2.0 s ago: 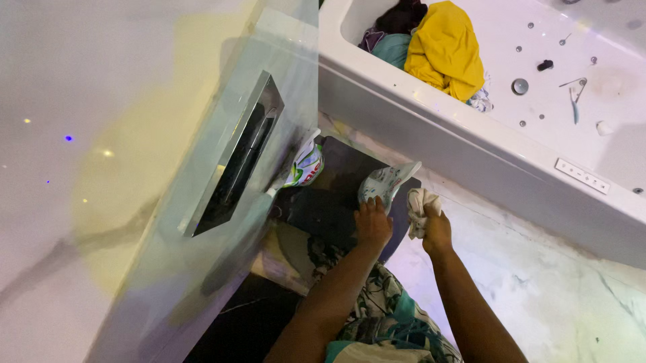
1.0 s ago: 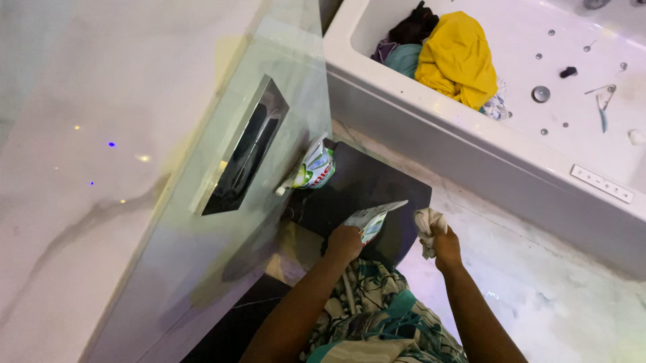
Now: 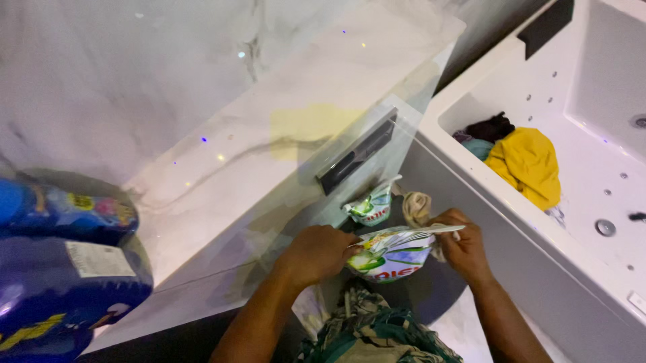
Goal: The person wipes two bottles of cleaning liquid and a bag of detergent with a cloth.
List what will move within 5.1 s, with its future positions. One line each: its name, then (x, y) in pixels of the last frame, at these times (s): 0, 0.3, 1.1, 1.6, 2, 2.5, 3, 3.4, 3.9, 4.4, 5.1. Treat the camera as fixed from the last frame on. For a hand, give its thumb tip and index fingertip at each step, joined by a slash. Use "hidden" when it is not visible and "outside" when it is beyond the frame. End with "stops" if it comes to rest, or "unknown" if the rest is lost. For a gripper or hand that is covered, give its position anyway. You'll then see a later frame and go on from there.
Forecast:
white and green Ariel detergent pouch: (395, 252) (355, 181) (210, 72) (263, 56) (264, 63) (235, 82) (265, 68) (252, 66) (249, 71) (244, 72) (249, 81)
beige wiping cloth: (417, 210) (395, 84) outside (149, 14) (153, 6) outside (162, 45) (240, 98) (270, 111) (268, 79) (309, 6)
left hand: (359, 250)/(353, 247) (272, 175)/(260, 166) (90, 31)/outside (160, 109)/(184, 44) (178, 129)/(193, 54) (196, 129)/(202, 65) (191, 128)/(212, 67) (186, 124)/(205, 60) (192, 119)/(198, 59) (190, 120)/(196, 60) (193, 119)/(205, 62)
right hand: (438, 226)/(430, 226) (445, 99)/(444, 111) outside (166, 107)/(121, 57) (156, 126)/(126, 37) (244, 14)/outside (173, 133)/(139, 69) (237, 157)/(218, 114) (250, 171)/(247, 128) (243, 147)/(243, 95) (270, 66)/(306, 2)

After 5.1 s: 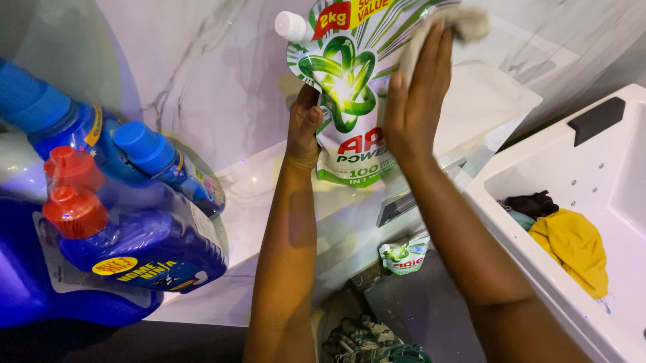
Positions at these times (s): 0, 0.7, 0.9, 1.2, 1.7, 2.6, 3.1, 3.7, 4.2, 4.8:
white and green Ariel detergent pouch: (365, 89) (369, 83) (373, 84) (375, 79) (376, 79) (367, 78) (368, 78) (371, 85) (376, 80) (366, 76)
beige wiping cloth: (444, 32) (418, 122) (407, 154) (354, 136) (348, 146) (408, 70) (340, 172) (417, 141) (371, 153) (384, 41)
right hand: (397, 75)/(438, 30) (378, 148)/(422, 118) (352, 187)/(397, 153) (331, 177)/(334, 141) (335, 175)/(331, 153) (370, 124)/(378, 85) (321, 216)/(323, 183) (374, 177)/(405, 140) (330, 187)/(348, 150) (344, 102)/(362, 43)

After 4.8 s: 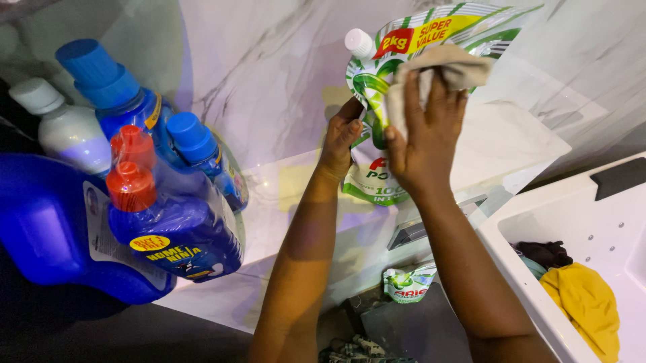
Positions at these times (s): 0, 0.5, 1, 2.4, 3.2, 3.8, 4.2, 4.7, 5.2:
white and green Ariel detergent pouch: (409, 101) (415, 102) (417, 107) (419, 97) (408, 111) (408, 107) (409, 107) (418, 105) (419, 114)
beige wiping cloth: (436, 73) (472, 105) (443, 172) (401, 176) (463, 15) (464, 13) (493, 24) (484, 104) (452, 169)
right hand: (389, 121)/(414, 71) (432, 129)/(476, 104) (396, 193)/(438, 175) (362, 206)/(377, 177) (402, 89)/(442, 24) (391, 91)/(438, 24) (419, 84)/(471, 29) (428, 146)/(467, 110) (415, 188)/(444, 158)

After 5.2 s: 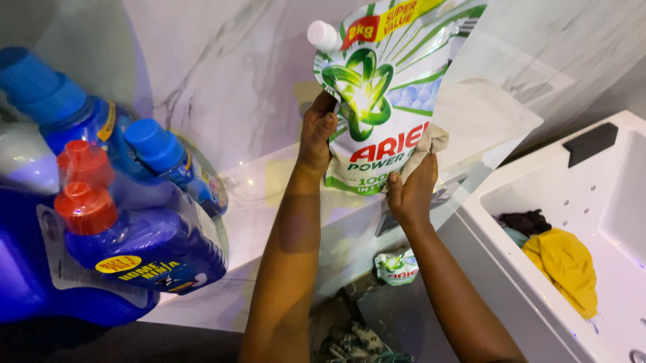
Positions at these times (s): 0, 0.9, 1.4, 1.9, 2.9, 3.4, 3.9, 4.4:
white and green Ariel detergent pouch: (386, 96) (383, 97) (370, 90) (371, 68) stops
beige wiping cloth: (426, 147) (425, 156) (377, 176) (350, 133) (412, 63) (421, 60) (393, 115) (420, 23)
left hand: (333, 117)/(344, 78) (329, 122)/(334, 91) (306, 120)/(321, 91) (289, 123)/(325, 109) (307, 123)/(330, 115) (308, 121)/(330, 111) stops
right hand: (392, 171)/(416, 137) (394, 183)/(409, 156) (358, 209)/(367, 178) (334, 169)/(334, 144) (371, 125)/(389, 76) (380, 121)/(401, 69) (361, 166)/(378, 126) (384, 91)/(397, 34)

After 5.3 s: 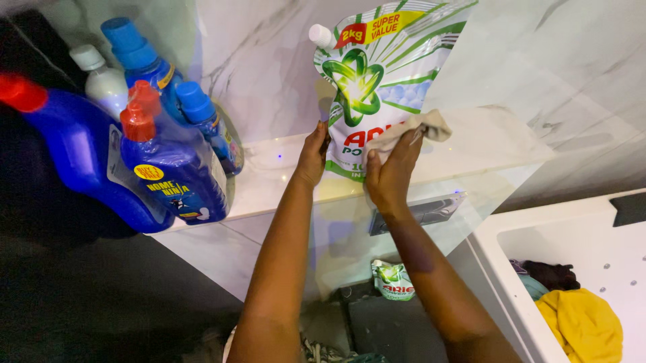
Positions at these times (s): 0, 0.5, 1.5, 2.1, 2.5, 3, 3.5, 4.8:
white and green Ariel detergent pouch: (382, 89) (382, 90) (360, 103) (358, 83) (355, 82) (367, 78) (368, 81) (361, 75)
beige wiping cloth: (414, 131) (424, 115) (372, 186) (380, 169) (432, 172) (380, 113) (329, 43) (383, 127)
left hand: (320, 122)/(342, 119) (345, 141)/(340, 116) (320, 130)/(334, 115) (358, 136)/(314, 96) (363, 136)/(328, 100) (343, 124)/(333, 109) (314, 135)/(319, 116) (397, 157)/(367, 111)
right hand: (373, 153)/(414, 128) (419, 118)/(429, 105) (367, 200)/(374, 184) (400, 169)/(399, 158) (441, 175)/(447, 161) (402, 117)/(397, 98) (299, 105)/(309, 46) (418, 138)/(427, 123)

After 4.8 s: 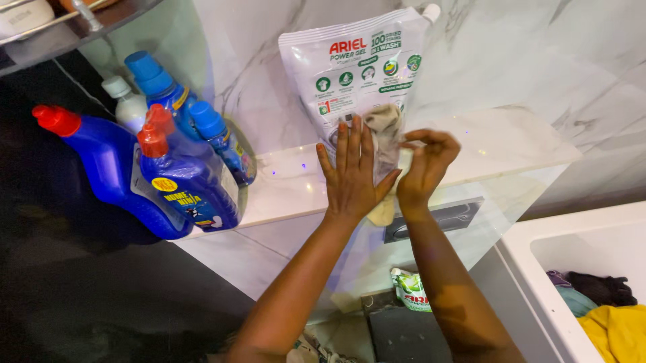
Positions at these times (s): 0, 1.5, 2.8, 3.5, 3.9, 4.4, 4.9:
white and green Ariel detergent pouch: (357, 93) (353, 91) (364, 100) (368, 91) (363, 99) (364, 95) (370, 94)
beige wiping cloth: (382, 141) (415, 125) (315, 157) (378, 133) (371, 101) (364, 128) (350, 111)
left hand: (398, 169)/(364, 127) (400, 161)/(415, 130) (329, 152)/(294, 140) (400, 84)/(359, 45) (403, 133)/(377, 96) (393, 165)/(365, 131) (361, 64)/(315, 30)
right hand: (418, 150)/(426, 135) (430, 130)/(413, 122) (409, 132)/(387, 125) (401, 136)/(387, 127) (399, 131)/(386, 126) (410, 133)/(383, 130) (408, 132)/(383, 128)

